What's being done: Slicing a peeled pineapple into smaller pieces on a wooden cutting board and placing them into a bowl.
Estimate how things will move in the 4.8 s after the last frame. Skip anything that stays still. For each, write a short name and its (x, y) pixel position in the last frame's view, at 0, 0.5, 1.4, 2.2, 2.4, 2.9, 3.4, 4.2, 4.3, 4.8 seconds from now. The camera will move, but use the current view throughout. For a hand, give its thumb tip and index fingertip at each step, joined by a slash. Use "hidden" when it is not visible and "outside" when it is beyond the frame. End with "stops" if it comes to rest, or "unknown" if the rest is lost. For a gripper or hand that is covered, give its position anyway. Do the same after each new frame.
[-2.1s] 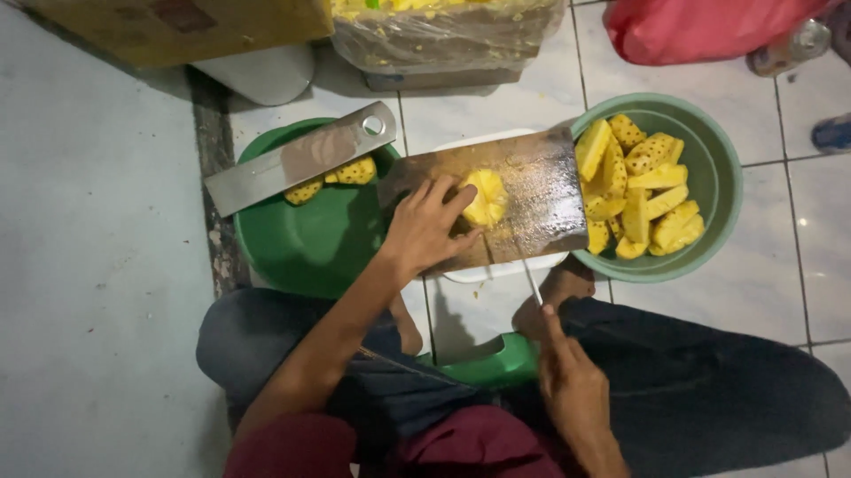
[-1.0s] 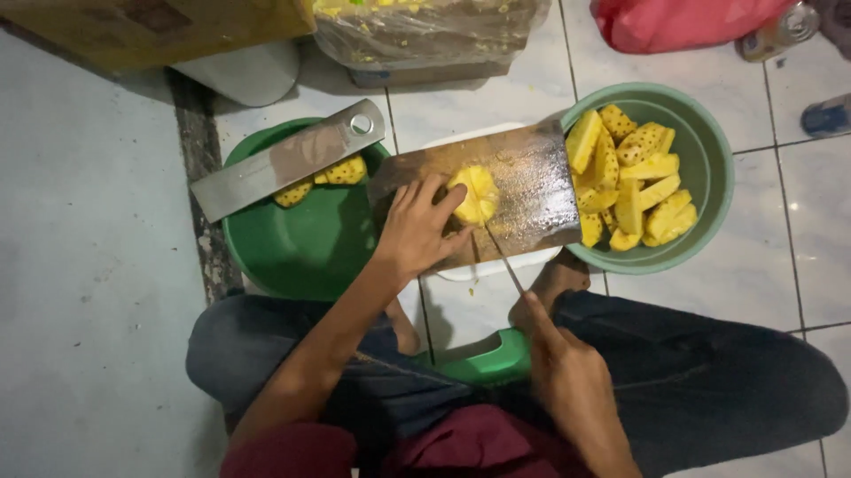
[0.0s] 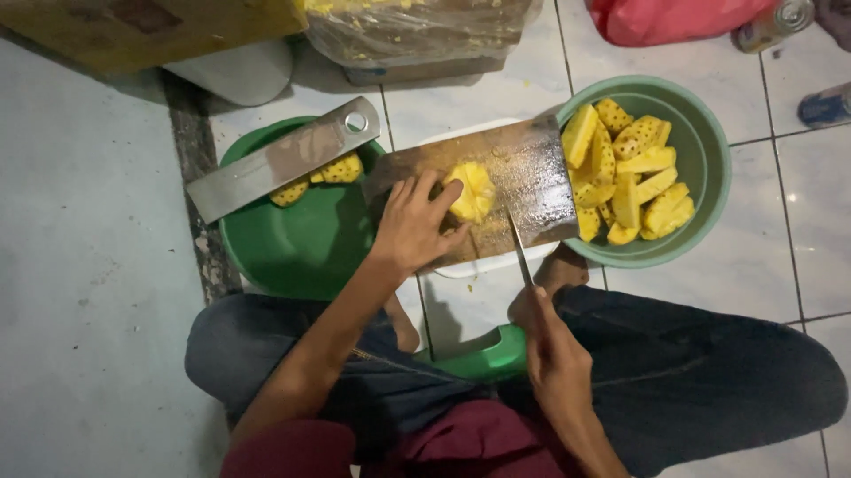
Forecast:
kitchen knife with reddish handle: (525, 268) (488, 233) (490, 236) (489, 236) (491, 234) (490, 234) (490, 235) (515, 227) (501, 229) (490, 233)
right hand: (533, 343)/(541, 291) (503, 292)/(502, 255) (501, 292)/(496, 258) (496, 290)/(499, 259) (500, 285)/(502, 258) (499, 282)/(498, 256) (496, 281)/(499, 255) (516, 285)/(525, 247) (504, 287)/(513, 245) (503, 287)/(502, 243)

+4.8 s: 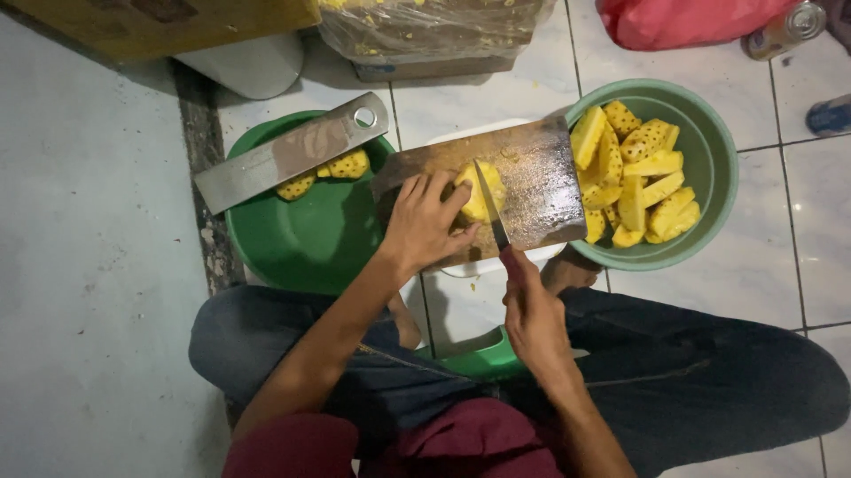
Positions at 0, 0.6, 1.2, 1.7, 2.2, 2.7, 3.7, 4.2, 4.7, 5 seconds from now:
kitchen knife with reddish handle: (499, 231) (510, 229) (515, 233) (504, 234) (493, 221) (510, 279) (488, 214) (494, 230) (489, 210) (497, 232)
right hand: (511, 286)/(510, 242) (534, 283)/(523, 248) (545, 296)/(532, 246) (508, 295)/(513, 255) (504, 279)/(499, 234) (522, 347)/(519, 295) (493, 274)/(492, 230) (500, 297)/(502, 249) (502, 270)/(498, 225) (511, 296)/(507, 250)

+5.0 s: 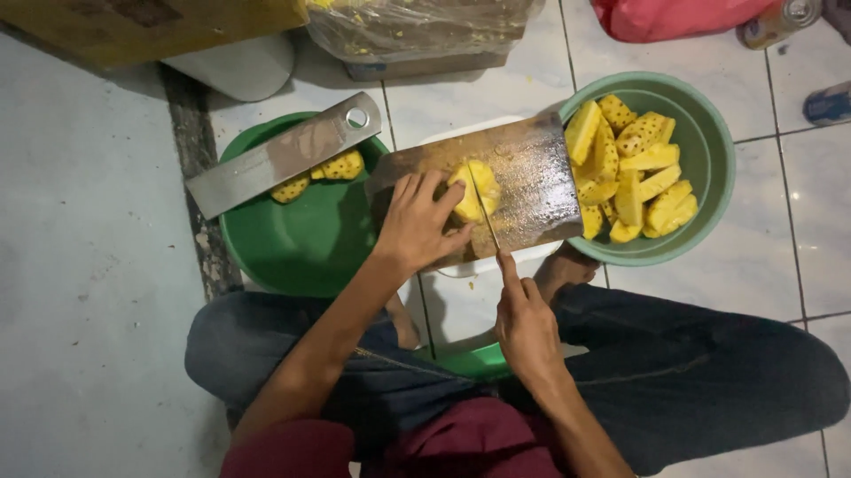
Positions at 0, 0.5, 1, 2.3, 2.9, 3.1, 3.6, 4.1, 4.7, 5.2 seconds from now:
kitchen knife with reddish handle: (492, 232) (495, 229) (489, 215) (496, 224) (488, 217) (488, 222) (487, 213) stops
right hand: (506, 296)/(502, 250) (512, 303)/(511, 243) (508, 288)/(501, 230) (527, 297)/(512, 240) (516, 289)/(506, 232) (511, 295)/(504, 234) (495, 277)/(498, 224) (493, 270)/(496, 221) (512, 279)/(499, 224) (496, 278)/(496, 232)

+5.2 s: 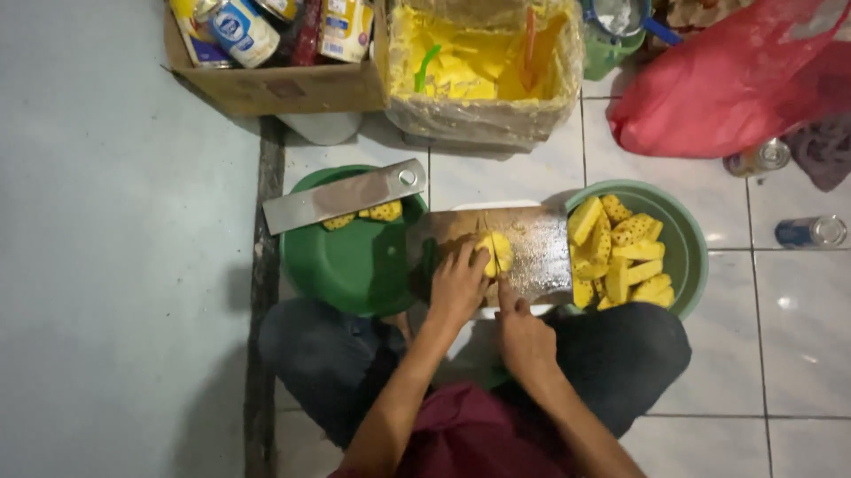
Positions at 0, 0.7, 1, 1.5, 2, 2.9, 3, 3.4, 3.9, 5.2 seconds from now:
left hand: (485, 277)/(485, 253) (491, 273)/(490, 235) (487, 271)/(491, 238) (488, 275)/(488, 253) (488, 271)/(485, 251) (489, 269)/(490, 249) (488, 269)/(490, 249) (493, 273)/(493, 252) (491, 268)/(490, 249) (492, 266)/(491, 245)
right hand: (500, 318)/(504, 282) (516, 315)/(510, 270) (515, 309)/(508, 266) (515, 306)/(507, 267) (527, 320)/(516, 284) (511, 297)/(503, 258) (509, 297)/(502, 258) (510, 295)/(502, 254) (522, 318)/(514, 278) (522, 331)/(515, 290)

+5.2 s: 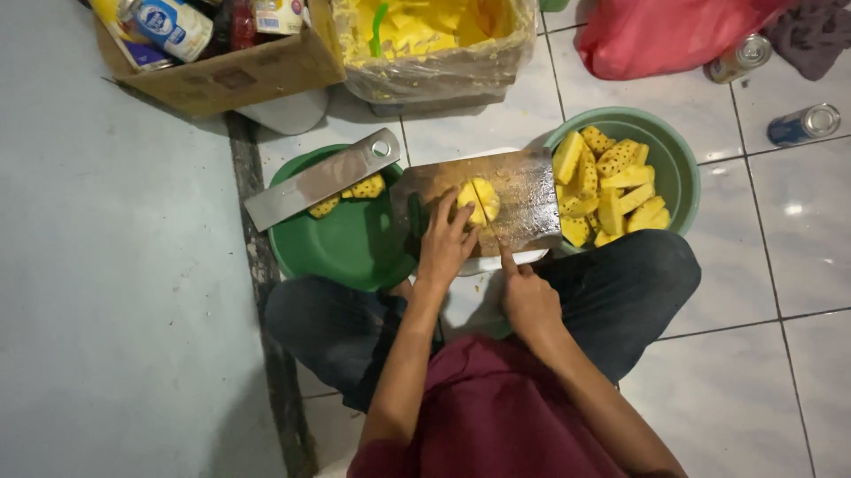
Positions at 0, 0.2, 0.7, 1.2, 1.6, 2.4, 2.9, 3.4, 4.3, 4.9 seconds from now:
kitchen knife with reddish handle: (493, 232) (494, 231) (496, 237) (487, 225) (486, 218) (538, 292) (535, 283) (533, 281) stops
large peeled pineapple chunk: (477, 200) (478, 199) (478, 198) (475, 200) (474, 200) (467, 201) (459, 206) (444, 216) stops
left hand: (478, 227)/(473, 206) (475, 226)/(472, 206) (476, 224)/(472, 204) (476, 225)/(471, 204) (477, 226)/(472, 204) (475, 228)/(468, 204) (462, 233)/(452, 212) (442, 244)/(422, 229) (442, 248)/(438, 227) (442, 247)/(429, 219)
right hand: (518, 288)/(506, 247) (519, 288)/(507, 245) (518, 292)/(506, 248) (507, 278)/(496, 239) (504, 263)/(492, 224) (551, 338)/(555, 311) (541, 324)/(547, 305) (539, 321)/(544, 304) stops

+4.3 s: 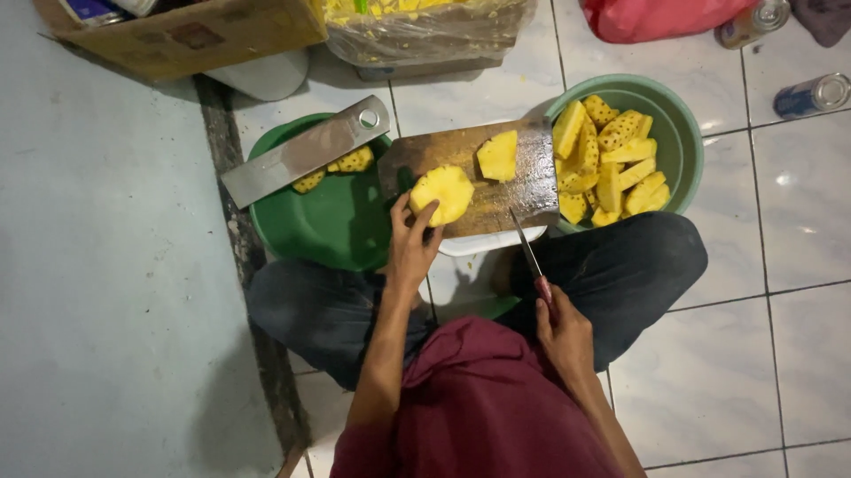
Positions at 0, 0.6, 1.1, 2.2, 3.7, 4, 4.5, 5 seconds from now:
kitchen knife with reddish handle: (532, 259) (533, 256) (532, 256) (497, 251) (515, 216) (547, 207) (546, 200) (519, 213)
large peeled pineapple chunk: (441, 195) (445, 194) (443, 193) (444, 195) (459, 181) (457, 179) (467, 177) (465, 177)
left hand: (442, 226)/(437, 204) (441, 225)/(429, 195) (441, 226)/(406, 181) (439, 215)/(377, 191) (452, 215)/(460, 189) (464, 218)/(448, 180) (470, 210)/(462, 138) (478, 210)/(442, 148)
right hand: (537, 302)/(545, 285) (537, 299)/(544, 282) (536, 300)/(544, 283) (510, 292)/(508, 271) (527, 263)/(531, 239) (553, 253)/(558, 232) (550, 250)/(558, 219) (531, 264)/(534, 229)

